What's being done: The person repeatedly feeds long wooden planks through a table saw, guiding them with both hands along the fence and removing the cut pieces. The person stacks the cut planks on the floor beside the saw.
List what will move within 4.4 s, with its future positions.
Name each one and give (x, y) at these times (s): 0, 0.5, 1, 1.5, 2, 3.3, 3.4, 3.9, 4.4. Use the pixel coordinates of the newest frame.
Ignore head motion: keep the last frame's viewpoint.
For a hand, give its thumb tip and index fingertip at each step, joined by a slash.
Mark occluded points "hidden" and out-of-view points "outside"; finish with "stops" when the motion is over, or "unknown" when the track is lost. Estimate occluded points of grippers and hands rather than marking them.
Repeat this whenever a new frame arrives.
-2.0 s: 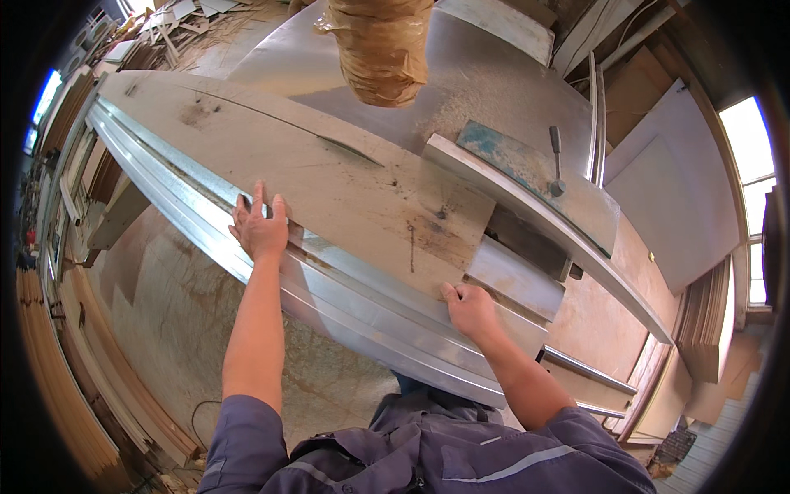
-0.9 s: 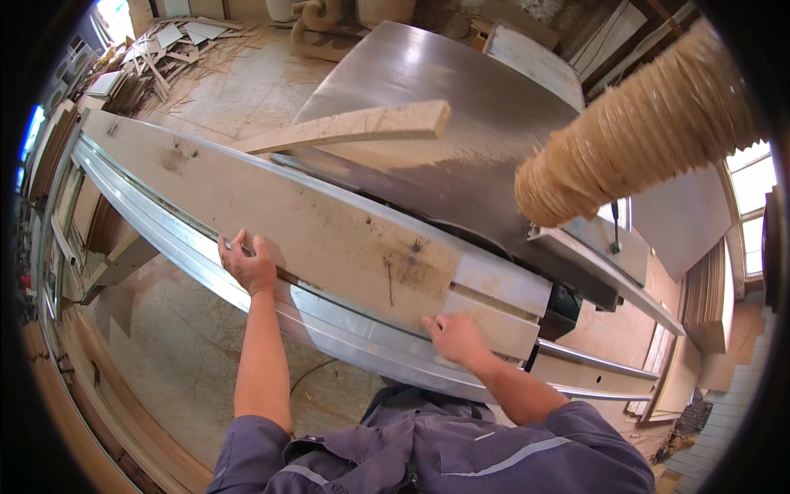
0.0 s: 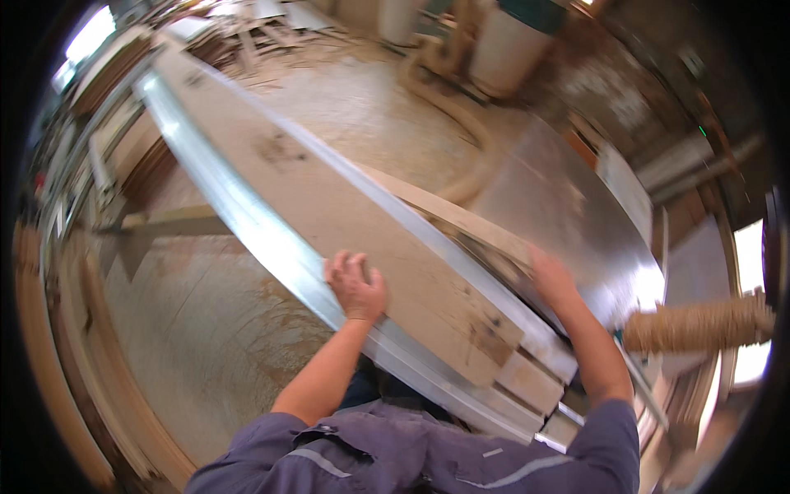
wide wooden plank with dark stains: (318, 200) (300, 182) (285, 179) (289, 115) stops
long narrow wooden strip: (438, 207) (441, 216) (424, 213) (399, 149) (356, 140) (92, 287) (85, 356) (78, 388) (88, 397)
aluminium sliding saw table with crosscut frame: (281, 253) (249, 223) (219, 187) stops
left hand: (374, 272)/(362, 257) (376, 275)/(363, 259) (373, 314)/(368, 287) (378, 181)/(360, 173) (376, 136)/(377, 144) (66, 364)/(57, 354) (82, 413)/(74, 407) (169, 484)/(163, 487) (165, 490)/outside
right hand: (535, 274)/(533, 247) (544, 286)/(547, 267) (551, 299)/(553, 284) (593, 240)/(586, 214) (626, 347)/(643, 322) (156, 420)/(130, 378) (113, 425)/(95, 383) (68, 421)/(73, 421) (104, 428)/(106, 432)

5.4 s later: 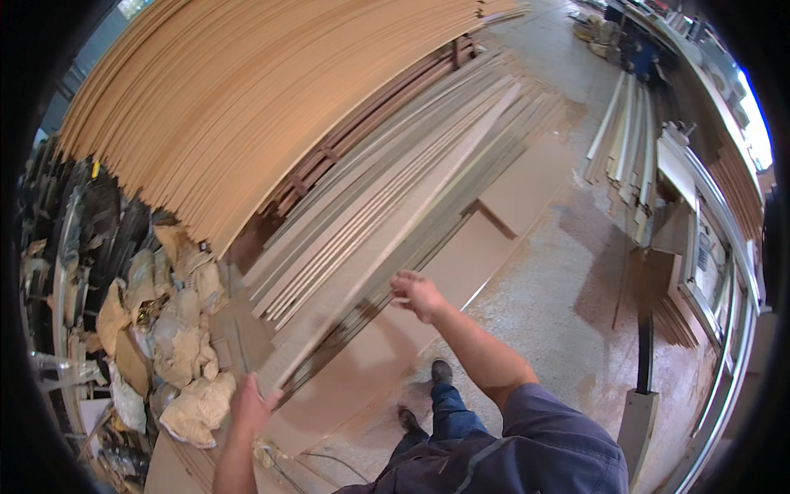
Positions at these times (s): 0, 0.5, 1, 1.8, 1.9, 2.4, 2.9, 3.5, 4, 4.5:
long narrow wooden strip: (389, 241) (394, 181) hidden hidden hidden hidden hidden hidden hidden hidden
aluminium sliding saw table with crosscut frame: (744, 321) (744, 321) (744, 321) (744, 321) (744, 321) (744, 321) (744, 321) (744, 321) (744, 321) outside
left hand: (278, 398)/(255, 381) (282, 309)/(274, 295) (470, 420)/(475, 406) (575, 480)/(579, 470) (590, 486)/(593, 478) outside unknown
right hand: (394, 278)/(393, 274) (537, 424)/(543, 420) outside/(476, 493) outside outside outside unknown

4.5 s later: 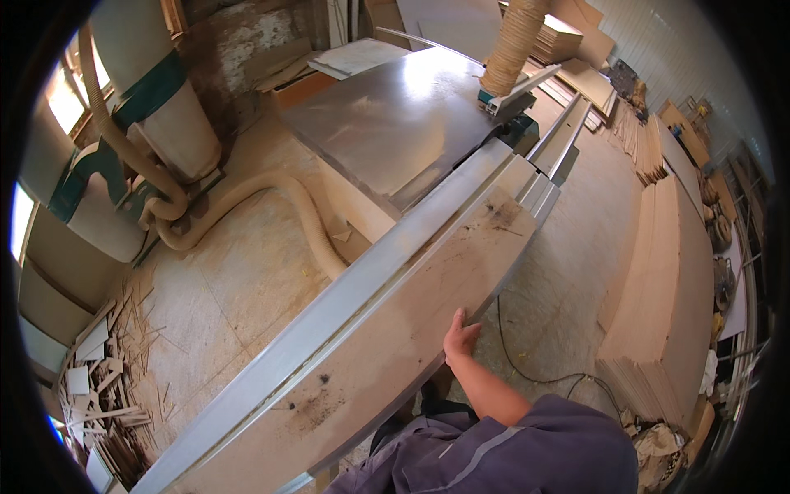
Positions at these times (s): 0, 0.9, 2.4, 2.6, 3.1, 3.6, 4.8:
wide wooden plank with dark stains: (364, 358) (418, 279) (510, 167) (540, 128) (535, 108) (548, 97) (543, 81)
aluminium sliding saw table with crosscut frame: (333, 315) (400, 239) (491, 125) (498, 126) (526, 80) (530, 74) (563, 99)
left hand: (231, 469)/(239, 467) (266, 435)/(271, 432) (528, 144)/(537, 180) (542, 153)/(543, 186) (546, 121)/(550, 148) (546, 109)/(555, 128) (543, 88)/(547, 93)
right hand: (461, 309)/(468, 324) (506, 235)/(513, 253) (589, 113)/(581, 109) (586, 112)/(576, 103) (572, 101)/(558, 88) (574, 92)/(558, 80) (551, 74)/(544, 70)

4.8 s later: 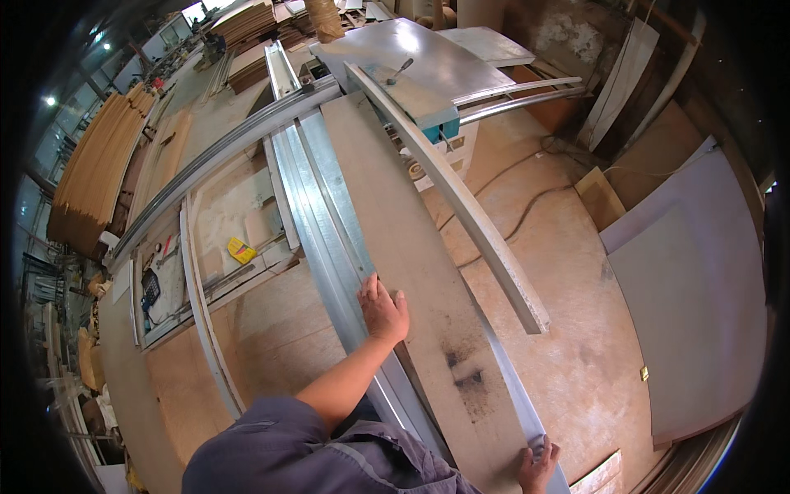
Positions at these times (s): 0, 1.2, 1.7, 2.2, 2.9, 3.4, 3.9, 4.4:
wide wooden plank with dark stains: (463, 358) (486, 345) (474, 347) (472, 357) (476, 387) (474, 416) (483, 446) (503, 483)
aluminium sliding saw table with crosscut frame: (370, 346) (390, 358) (381, 349) (382, 360) (388, 381) (366, 401) (401, 451) (417, 479)
left hand: (400, 294)/(373, 277) (416, 271)/(385, 258) (396, 253)/(369, 243) (388, 243)/(363, 235) (386, 263)/(363, 252) (441, 410)/(411, 390) (431, 395)/(401, 373) (476, 478)/(445, 462)
right hand: (527, 452)/(543, 438) (551, 429)/(552, 425) (486, 462)/(489, 447) (480, 455)/(479, 439) (468, 461)/(468, 446) (450, 459)/(459, 444) outside outside

